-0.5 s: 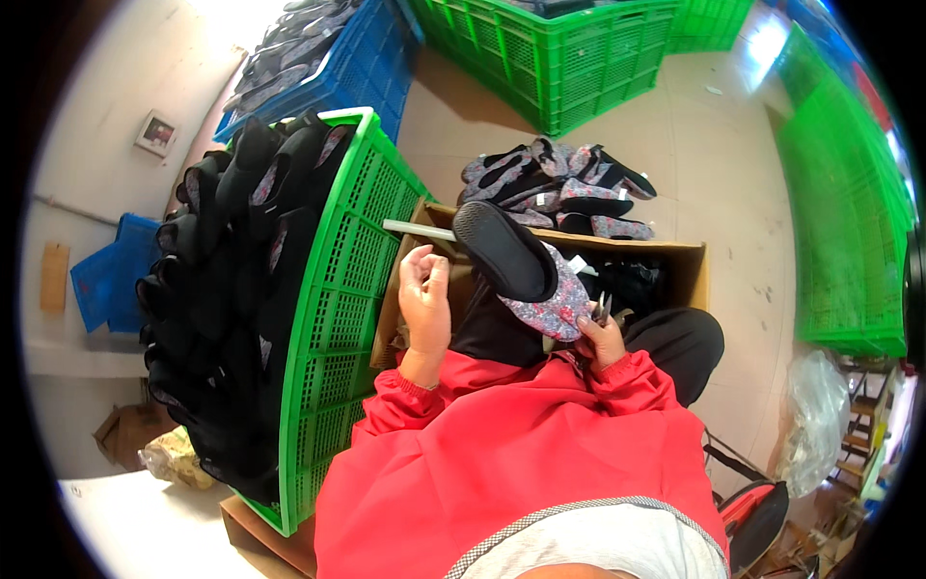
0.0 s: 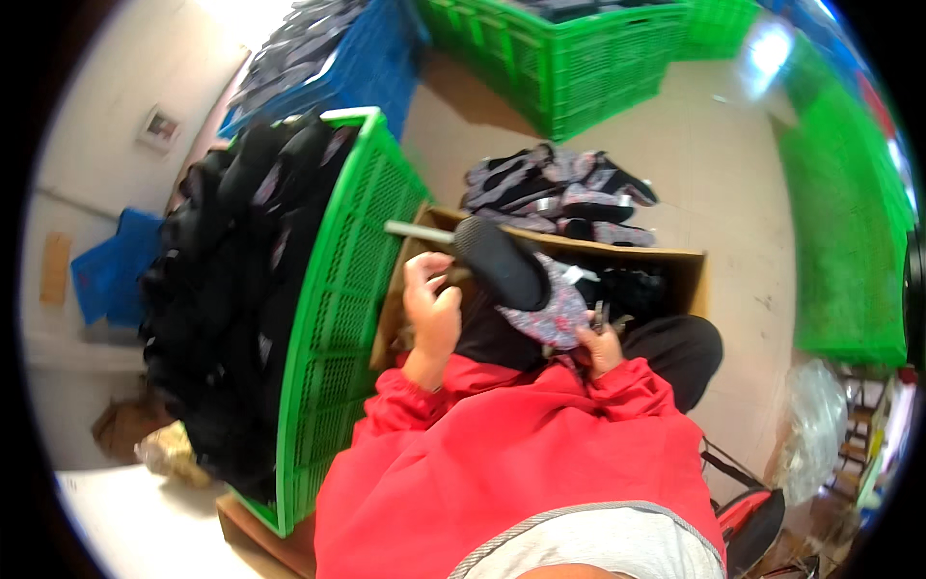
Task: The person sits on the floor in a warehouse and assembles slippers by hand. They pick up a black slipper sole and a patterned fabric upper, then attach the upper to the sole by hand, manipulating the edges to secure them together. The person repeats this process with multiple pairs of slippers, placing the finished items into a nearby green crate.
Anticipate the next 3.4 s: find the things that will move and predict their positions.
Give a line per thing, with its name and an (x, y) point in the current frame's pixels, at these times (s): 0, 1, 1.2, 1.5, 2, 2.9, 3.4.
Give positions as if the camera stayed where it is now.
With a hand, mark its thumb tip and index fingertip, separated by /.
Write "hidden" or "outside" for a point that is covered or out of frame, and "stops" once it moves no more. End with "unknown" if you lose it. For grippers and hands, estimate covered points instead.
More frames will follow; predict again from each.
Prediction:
floral slipper with black sole: (524, 282) (610, 284) (608, 309) (565, 331) (535, 328) (509, 301) (524, 293)
small metal thread snips: (599, 318) hidden hidden hidden hidden (534, 268) (556, 260)
left hand: (449, 291)/(440, 258) (581, 277)/(586, 281) (587, 296)/(592, 302) (548, 308)/(550, 319) (509, 314)/(498, 319) (485, 314)/(486, 310) (504, 319)/(495, 305)
right hand: (574, 330)/(574, 318) (621, 318)/(635, 301) (618, 333)/(634, 316) (573, 352)/(580, 331) (524, 342)/(531, 329) (506, 287)/(507, 277) (527, 273)/(521, 271)

